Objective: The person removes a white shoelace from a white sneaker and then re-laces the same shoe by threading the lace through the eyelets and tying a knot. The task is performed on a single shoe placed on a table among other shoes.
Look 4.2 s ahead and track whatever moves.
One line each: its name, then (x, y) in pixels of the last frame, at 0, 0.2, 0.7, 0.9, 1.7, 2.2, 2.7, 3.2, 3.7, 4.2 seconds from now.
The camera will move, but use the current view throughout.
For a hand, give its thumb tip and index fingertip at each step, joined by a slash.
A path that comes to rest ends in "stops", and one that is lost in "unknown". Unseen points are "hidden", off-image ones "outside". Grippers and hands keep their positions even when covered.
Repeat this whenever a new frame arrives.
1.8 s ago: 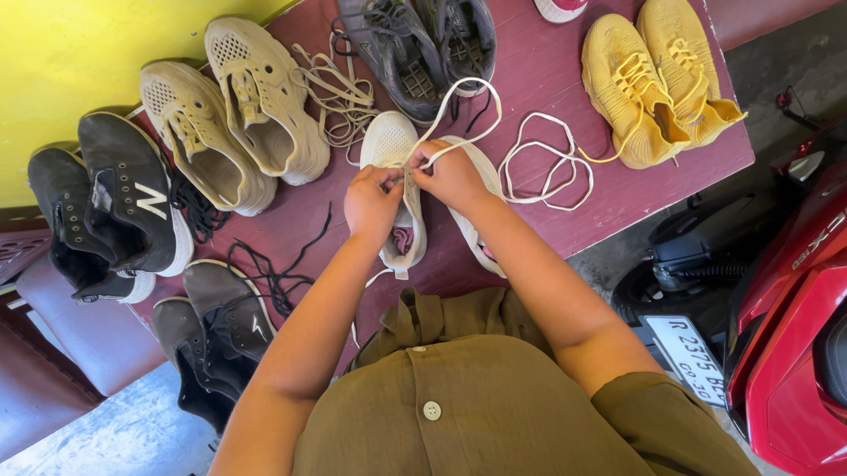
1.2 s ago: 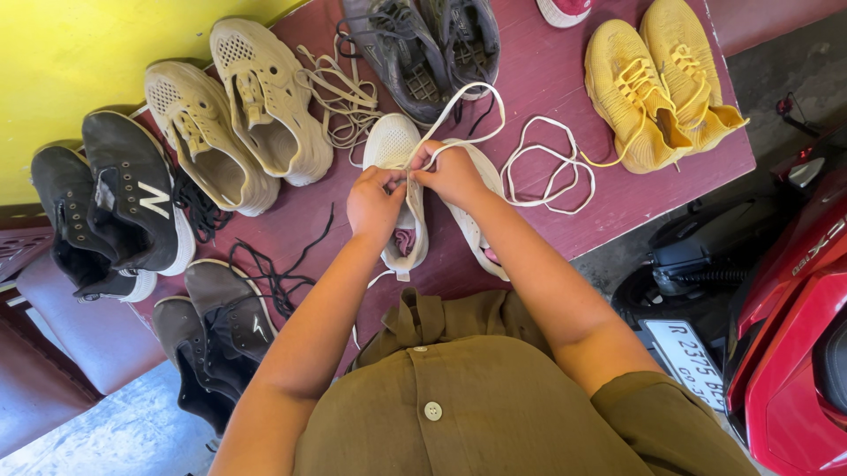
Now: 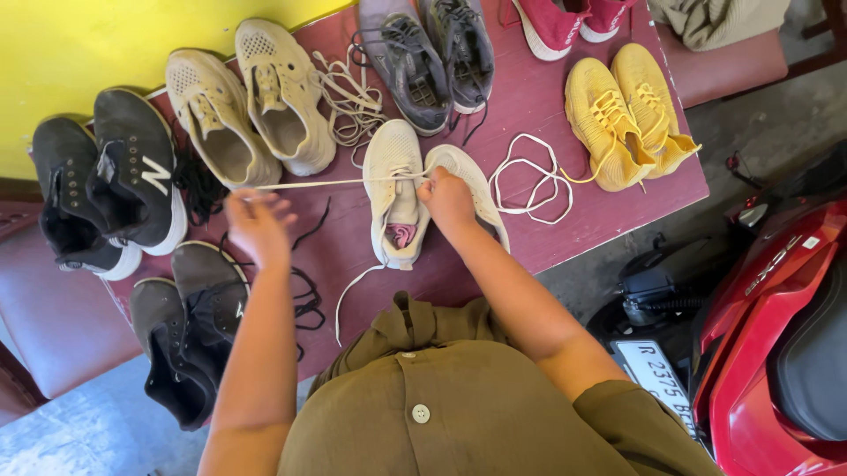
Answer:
white shoelace: (347, 181) (324, 184) (275, 193) (297, 195) (359, 138) (363, 150) (376, 156) (378, 167) (381, 172) (381, 173)
left hand: (258, 193)/(258, 191) (183, 208)/(180, 206) (60, 203)/(61, 200) (167, 166)/(161, 159) (360, 164)/(352, 160) (373, 169)/(369, 138) (380, 175)/(379, 158) (382, 175)/(384, 169) (390, 181)/(389, 177) (391, 185)/(390, 181)
right hand: (426, 182)/(435, 183) (426, 182)/(435, 181) (426, 182)/(437, 182) (397, 180)/(401, 177) (371, 137)/(367, 143) (368, 162)/(365, 158) (378, 162)/(378, 167) (407, 185)/(415, 183) (409, 190)/(409, 183) (407, 189)/(407, 182)

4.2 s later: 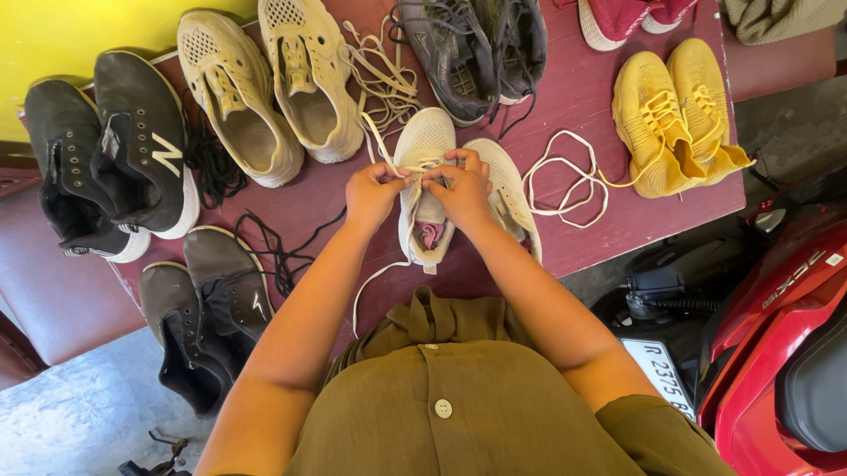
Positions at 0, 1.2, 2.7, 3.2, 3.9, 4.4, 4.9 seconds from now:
white knit sneaker: (425, 188) (423, 194) (413, 209) (397, 224) (414, 198) (424, 192) (422, 196)
white shoelace: (397, 168) (406, 174) (357, 292) (403, 226) (482, 177) (460, 179) (456, 175)
left hand: (407, 183)/(406, 177) (420, 213)/(406, 192) (402, 235)/(385, 229) (455, 256)/(460, 251) (449, 202)/(438, 186) (451, 205)/(454, 192) (453, 207)/(456, 194)
right hand: (424, 188)/(424, 180) (423, 196)/(425, 192) (381, 289)/(366, 286) (437, 230)/(440, 236) (689, 146)/(661, 161) (470, 190)/(469, 182) (459, 199)/(462, 191)

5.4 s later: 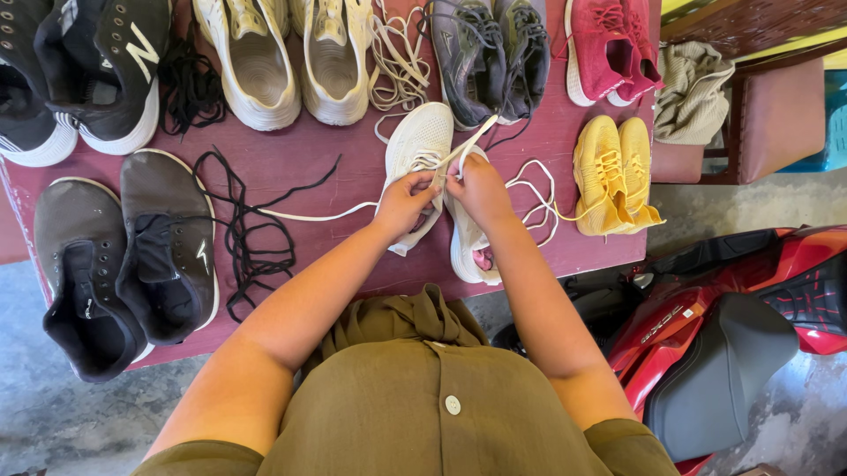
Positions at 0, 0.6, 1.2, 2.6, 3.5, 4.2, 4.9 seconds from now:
white knit sneaker: (416, 168) (416, 168) (416, 168) (431, 197) (414, 173) (412, 181) (431, 198)
white shoelace: (450, 156) (452, 156) (447, 166) (471, 187) (491, 165) (369, 129) (467, 164)
left hand: (438, 189)/(441, 177) (428, 185)/(437, 177) (422, 181)/(426, 184) (482, 179)/(484, 179) (406, 210)/(402, 204) (418, 223)/(412, 214) (457, 149)/(459, 139)
right hand: (447, 178)/(454, 173) (445, 176)/(450, 170) (438, 190)/(450, 192) (440, 202)/(450, 174) (598, 168)/(600, 153) (391, 140)/(386, 97) (499, 192)/(479, 204)

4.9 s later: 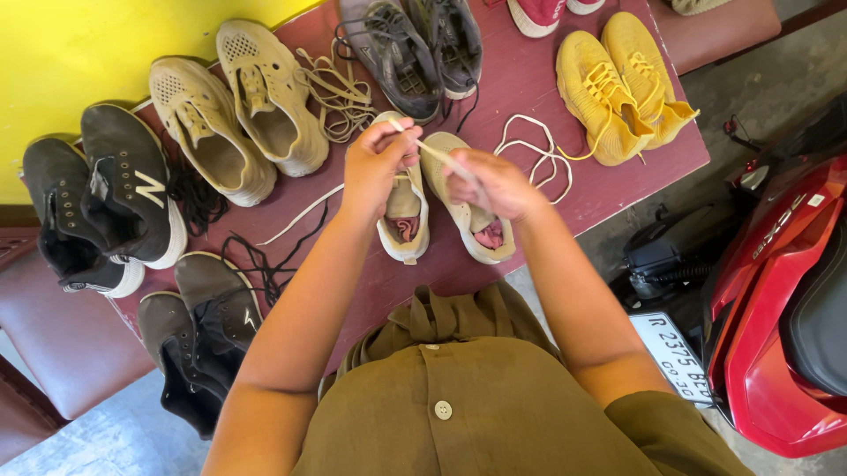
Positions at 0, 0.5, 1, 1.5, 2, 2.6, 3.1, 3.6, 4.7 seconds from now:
white knit sneaker: (400, 192) (397, 180) (397, 181) (397, 181) (398, 180) (394, 180) (393, 181) (383, 186) (383, 186)
white shoelace: (421, 144) (440, 155) (420, 166) (416, 161) (420, 166) (378, 171) (313, 170) (389, 112) (366, 166)
left hand: (407, 135)/(408, 124) (421, 188)/(404, 185) (409, 198)/(398, 190) (412, 200)/(399, 193) (406, 188)/(404, 184) (334, 180)/(330, 178) (196, 166)/(174, 179) (376, 181)/(358, 160) (340, 204)/(323, 190)
right hand: (461, 154)/(449, 175) (519, 120)/(504, 111) (419, 180)/(416, 176) (418, 185)/(417, 170) (411, 196)/(422, 165) (428, 182)/(439, 182) (420, 177)/(434, 174) (402, 145)/(404, 165) (405, 188)/(412, 186)

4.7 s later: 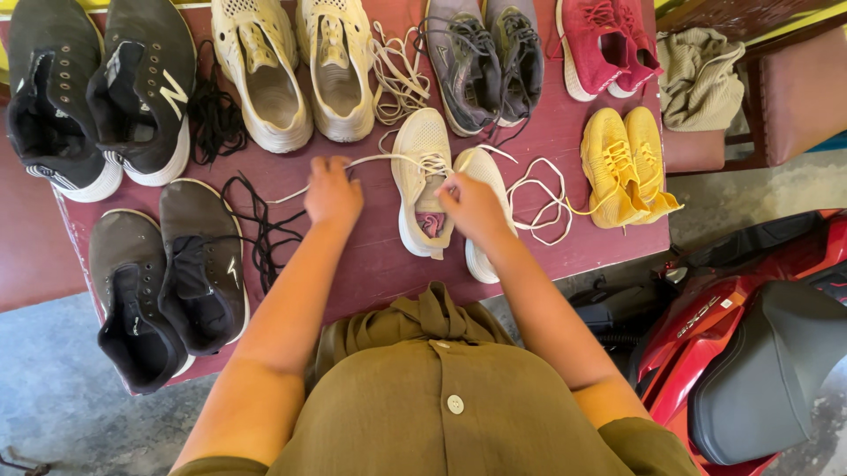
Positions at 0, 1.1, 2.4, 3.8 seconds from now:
white shoelace: (397, 157) (414, 154) (416, 161) (424, 160)
left hand: (358, 183)/(346, 163) (417, 160)/(425, 156) (422, 182)/(413, 163) (430, 197)/(413, 160)
right hand: (438, 193)/(443, 192) (431, 180)/(433, 176) (427, 201)/(429, 188) (434, 191)/(436, 188)

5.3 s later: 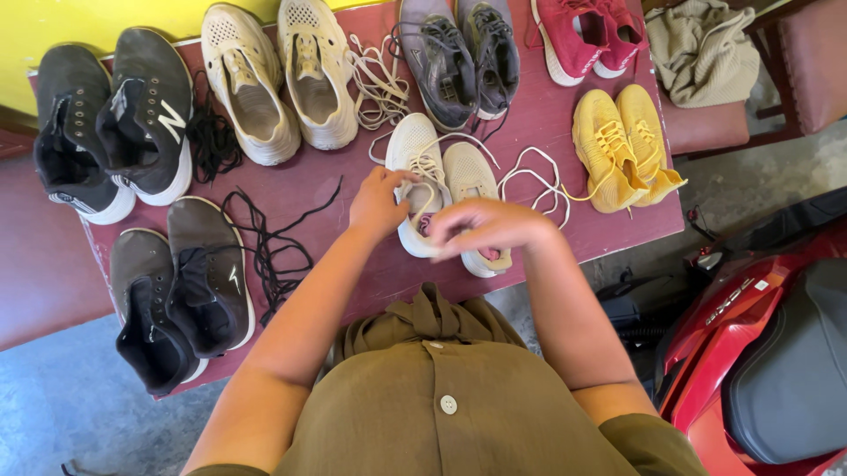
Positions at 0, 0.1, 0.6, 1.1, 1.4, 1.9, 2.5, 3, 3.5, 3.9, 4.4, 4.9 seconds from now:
white shoelace: (423, 178) (423, 185) (428, 156) (424, 173) (419, 173) (430, 184) (451, 164) (429, 165) (428, 165) (429, 170) (430, 195) (414, 206)
left hand: (408, 207)/(412, 185) (410, 198)/(415, 186) (426, 187)/(422, 179) (416, 190)/(406, 183) (400, 165)/(387, 157) (414, 195)/(407, 194) (434, 202)/(432, 201) (428, 206)/(430, 203) (423, 208)/(428, 196) (429, 203)/(431, 202) (399, 220)/(407, 222) (342, 243)/(352, 246)
right hand: (451, 254)/(450, 254) (445, 243)/(442, 245) (436, 191)/(450, 187) (442, 188)/(457, 189) (422, 200)/(434, 194) (463, 170)/(459, 187) (518, 154)/(509, 150) (438, 191)/(441, 185) (437, 195)/(440, 190) (440, 205)/(449, 191) (448, 199)/(461, 201) (450, 196)/(456, 180)

